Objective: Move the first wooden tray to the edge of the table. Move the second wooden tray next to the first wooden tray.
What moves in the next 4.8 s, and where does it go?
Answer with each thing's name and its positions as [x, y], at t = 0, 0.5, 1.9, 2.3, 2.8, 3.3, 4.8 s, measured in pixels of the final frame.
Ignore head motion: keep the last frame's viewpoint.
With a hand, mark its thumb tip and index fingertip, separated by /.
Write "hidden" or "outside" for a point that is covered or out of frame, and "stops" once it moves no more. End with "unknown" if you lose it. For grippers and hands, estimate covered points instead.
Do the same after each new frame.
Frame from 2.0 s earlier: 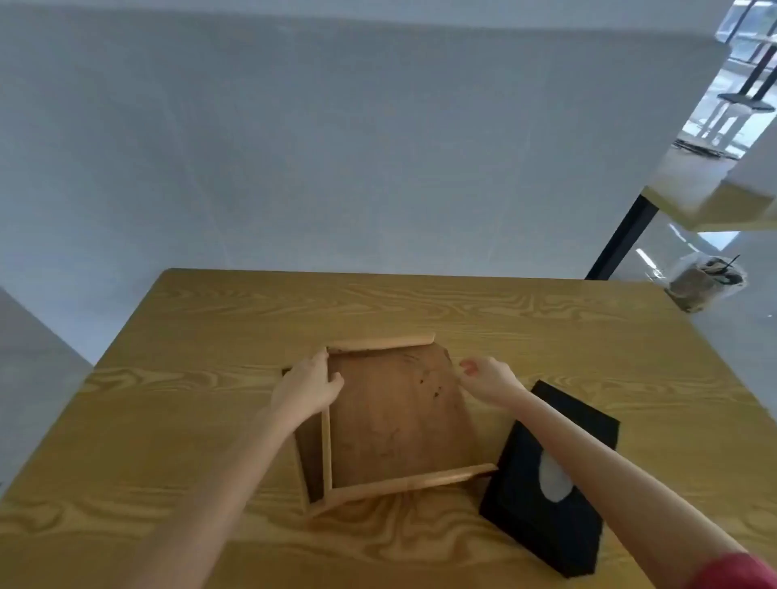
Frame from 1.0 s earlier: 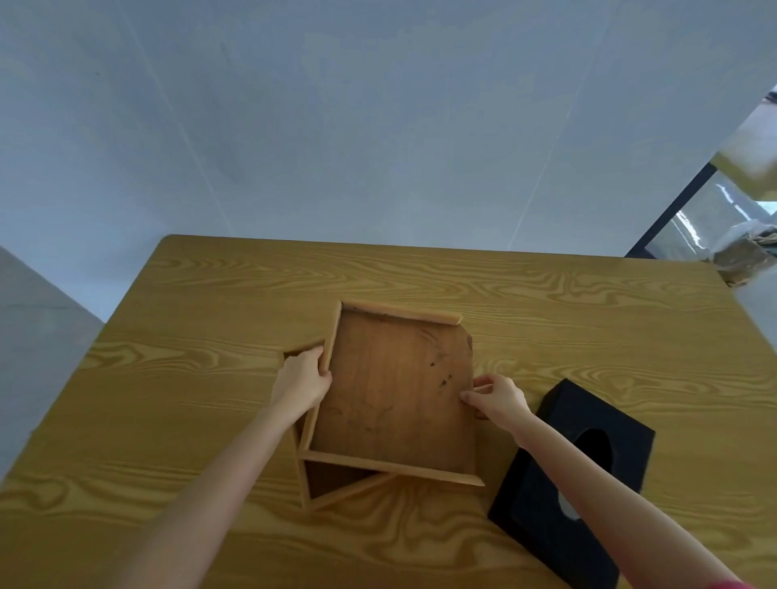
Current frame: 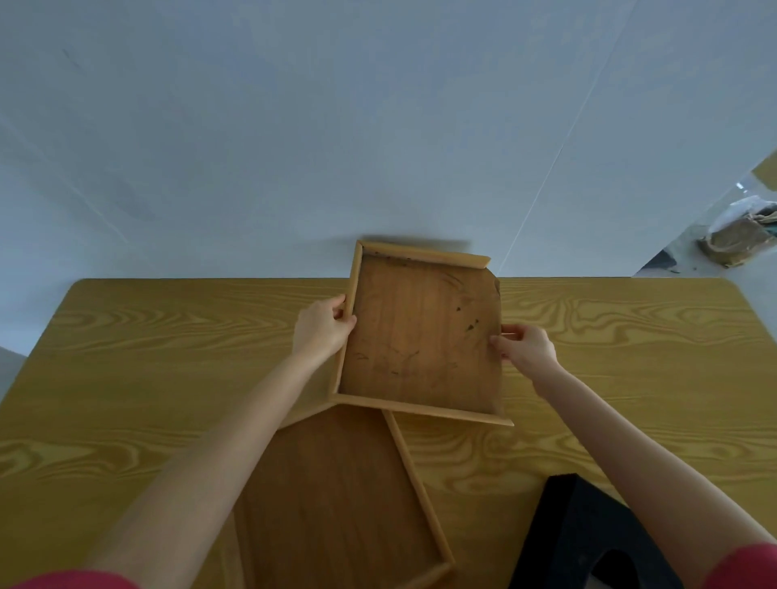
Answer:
stained wooden tray with a missing side: [421, 332] [439, 329] [434, 337] stops
wooden tray with four rims: [330, 500] [330, 500] [330, 500] [330, 500] [330, 500] [317, 517] [292, 490]
left hand: [356, 314]/[341, 289] [380, 316]/[363, 295] [374, 330]/[357, 312] [378, 330]/[360, 312] [339, 370]/[332, 344] [249, 458]/[251, 423] [179, 487]/[170, 460]
right hand: [494, 336]/[498, 329] [510, 327]/[515, 319] [490, 339]/[499, 322] [488, 337]/[502, 317] [439, 371]/[441, 346] [388, 478]/[385, 455] [297, 411]/[289, 380]

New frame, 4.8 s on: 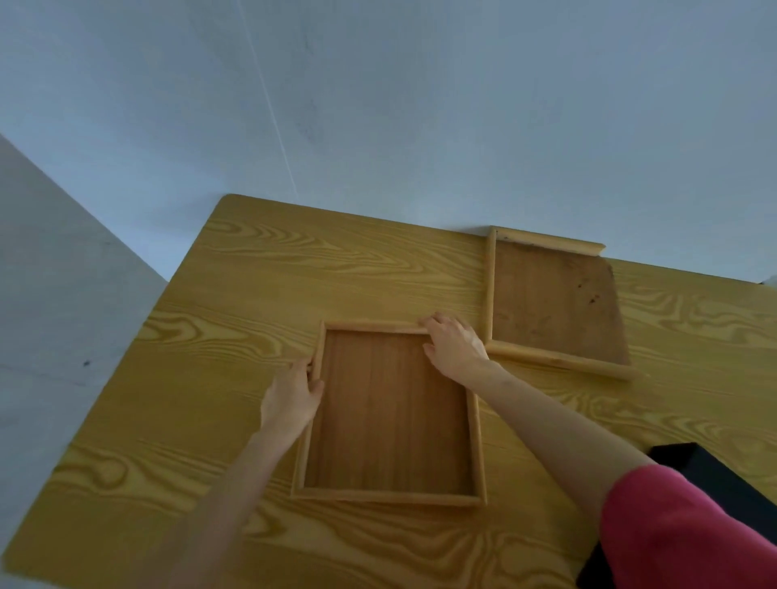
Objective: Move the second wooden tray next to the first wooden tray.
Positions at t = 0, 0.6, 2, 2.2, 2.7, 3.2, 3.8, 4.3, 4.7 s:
wooden tray with four rims: [391, 410] [372, 409] [406, 324] [404, 322] [411, 302] [420, 276] stops
left hand: [320, 377]/[308, 355] [305, 355]/[296, 330] [356, 332]/[346, 300] [393, 376]/[390, 336] [399, 358]/[399, 326] [408, 332]/[407, 303] [406, 331]/[415, 310] [420, 338]/[425, 310] [479, 368]/[482, 326]
right hand: [428, 336]/[420, 309] [453, 360]/[452, 358] [464, 358]/[470, 332] [430, 398]/[429, 363] [442, 389]/[434, 373] [452, 336]/[438, 315] [499, 342]/[500, 302] [500, 352]/[499, 305] [540, 400]/[555, 344]

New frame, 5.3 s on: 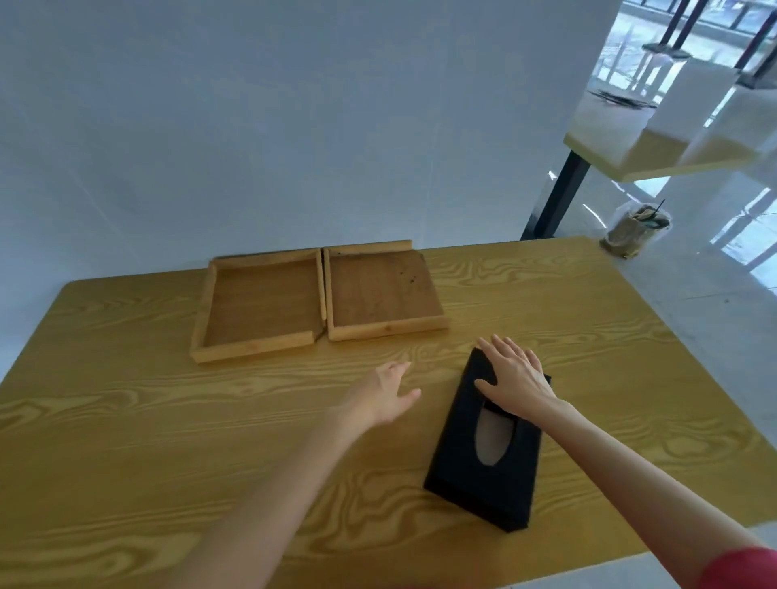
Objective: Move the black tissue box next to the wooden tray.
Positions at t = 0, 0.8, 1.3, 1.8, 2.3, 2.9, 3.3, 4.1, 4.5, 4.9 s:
black tissue box: [493, 437] [475, 439] [410, 430] [277, 429] [243, 441] [247, 438] [193, 409] [119, 326] [121, 330] [124, 315]
left hand: [425, 390]/[412, 356] [479, 428]/[455, 405] [398, 418]/[386, 383] [244, 404]/[255, 366] [197, 416]/[204, 376] [140, 461]/[144, 444] [81, 425]/[90, 420] [25, 317]/[34, 313] [68, 334]/[42, 311] [82, 319]/[67, 303]
right hand: [475, 378]/[479, 330] [495, 383]/[485, 341] [437, 386]/[439, 349] [295, 406]/[330, 381] [250, 416]/[288, 388] [275, 420]/[285, 411] [221, 390]/[235, 377] [127, 321]/[155, 304] [121, 338]/[139, 294] [143, 332]/[134, 298]

